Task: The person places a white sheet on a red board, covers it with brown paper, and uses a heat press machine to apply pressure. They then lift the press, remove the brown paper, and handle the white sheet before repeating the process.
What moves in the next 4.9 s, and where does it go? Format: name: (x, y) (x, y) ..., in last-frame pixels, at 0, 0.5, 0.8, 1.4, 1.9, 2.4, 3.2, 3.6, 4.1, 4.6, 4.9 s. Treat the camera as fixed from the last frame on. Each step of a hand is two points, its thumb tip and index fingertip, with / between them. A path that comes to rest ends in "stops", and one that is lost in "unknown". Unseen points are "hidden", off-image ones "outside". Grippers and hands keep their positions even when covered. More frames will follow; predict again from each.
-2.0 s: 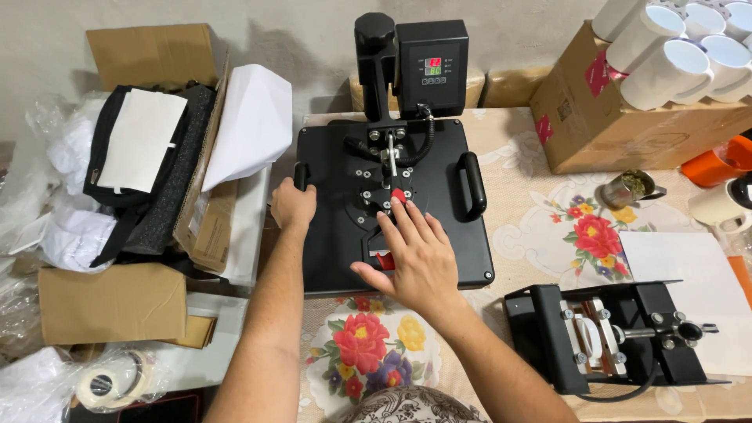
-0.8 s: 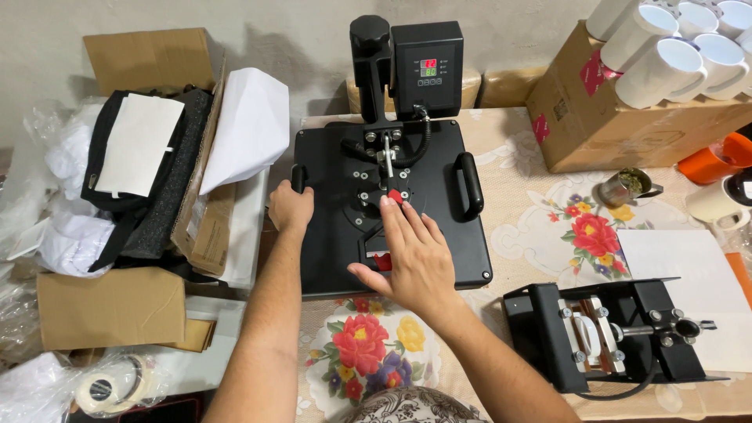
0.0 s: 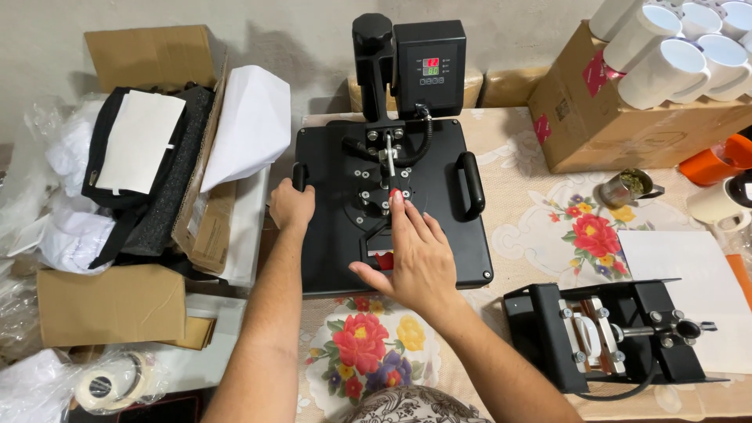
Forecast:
left hand: (308, 190)/(298, 191) (308, 189)/(298, 191) (308, 190)/(297, 191) (309, 190)/(297, 191) (308, 190)/(297, 191) (308, 188)/(296, 187) (420, 202)/(426, 190) (421, 201)/(426, 194) (419, 199)/(420, 185) (419, 201)/(419, 193) (419, 200)/(420, 194)
right hand: (350, 265)/(395, 196) (349, 265)/(394, 195) (349, 267)/(393, 199) (350, 268)/(393, 201) (349, 266)/(396, 196) (349, 267)/(398, 195) (347, 268)/(390, 205) (346, 268)/(388, 204) (348, 268)/(385, 206) stops

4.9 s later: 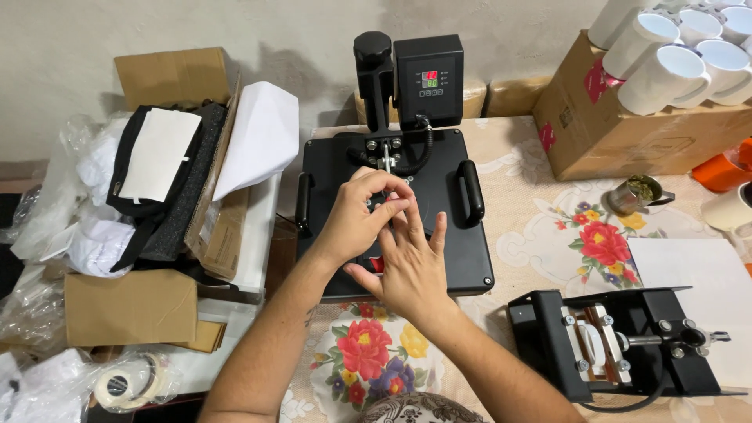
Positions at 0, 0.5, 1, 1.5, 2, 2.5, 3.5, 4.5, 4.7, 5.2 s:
left hand: (410, 200)/(411, 194) (411, 201)/(412, 195) (411, 201)/(412, 194) (411, 202)/(412, 188) (414, 207)/(414, 197) (409, 201)/(406, 191) (326, 232)/(307, 182) (330, 226)/(305, 183) stops
right hand: (344, 267)/(379, 212) (344, 268)/(378, 212) (344, 267)/(378, 213) (347, 266)/(380, 212) (351, 268)/(382, 210) (348, 266)/(379, 211) (373, 259)/(378, 218) (380, 241)/(375, 222) (381, 241)/(375, 221) (387, 243)/(377, 221)

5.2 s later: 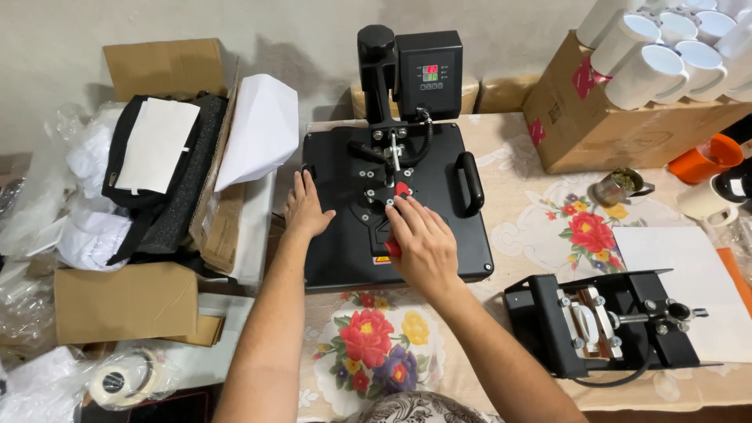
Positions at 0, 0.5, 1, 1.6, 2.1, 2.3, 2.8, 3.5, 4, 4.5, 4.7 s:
black swing-away heat press: (396, 194) (396, 188) (399, 184) (401, 184) (393, 183) (390, 182) (394, 179) (387, 183) stops
left hand: (332, 212)/(305, 173) (331, 209)/(303, 172) (329, 213)/(303, 175) (327, 210)/(304, 173) (316, 181)/(303, 169) (313, 178)/(302, 167) stops
right hand: (396, 227)/(388, 205) (389, 239)/(390, 205) (385, 251)/(388, 210) (384, 252)/(383, 211) (390, 227)/(389, 207) (388, 221)/(388, 205) (385, 228)/(388, 203) stops

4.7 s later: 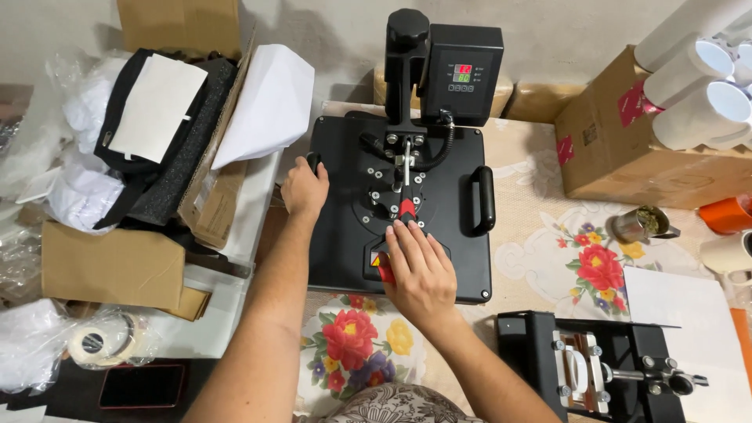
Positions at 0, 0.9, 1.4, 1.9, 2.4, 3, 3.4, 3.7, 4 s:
right hand: (382, 252)/(386, 230) (402, 255)/(392, 232) (388, 259)/(388, 232) (391, 254)/(389, 230) (391, 251)/(390, 229) (402, 258)/(390, 230) (407, 259)/(392, 229) (401, 259)/(392, 220) (395, 256)/(390, 221)

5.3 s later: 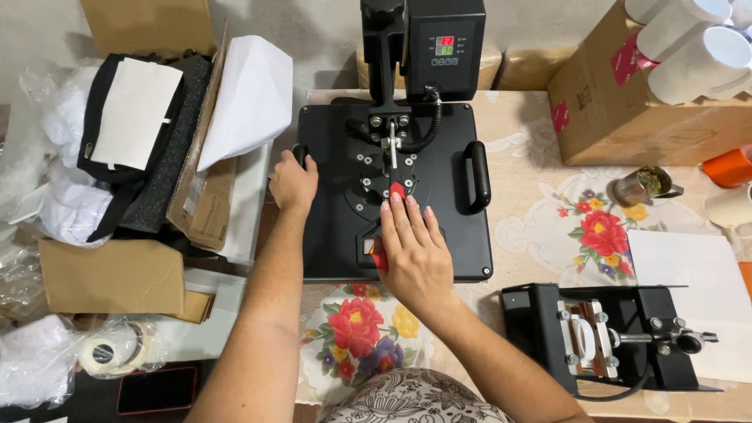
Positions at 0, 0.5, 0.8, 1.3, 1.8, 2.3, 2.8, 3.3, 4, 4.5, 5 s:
right hand: (379, 236)/(383, 204) (375, 239)/(379, 199) (373, 243)/(379, 199) (372, 244)/(379, 200) (372, 245)/(384, 201) (373, 244)/(385, 204) (372, 243)/(384, 204) (372, 243)/(383, 205) (374, 242)/(385, 206) (397, 243)/(381, 217) (391, 236)/(379, 215)

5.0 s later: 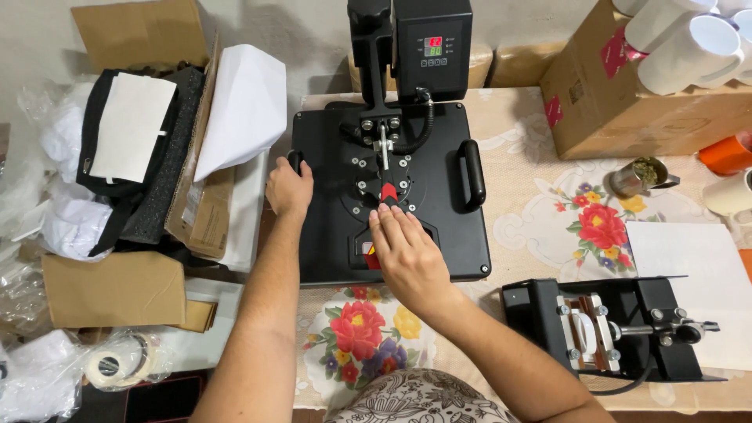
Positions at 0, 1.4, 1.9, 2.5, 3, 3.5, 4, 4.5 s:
black swing-away heat press: (385, 180) (381, 176) (382, 173) (381, 169) (381, 169) (384, 176) (430, 167) (466, 128)
left hand: (301, 165)/(291, 173) (296, 157)/(290, 169) (297, 158)/(291, 169) (297, 158)/(292, 168) (295, 156)/(292, 169) (298, 160)/(298, 173) (347, 179)/(352, 189) (423, 176)/(420, 188)
right hand: (386, 238)/(372, 217) outside outside outside outside unknown

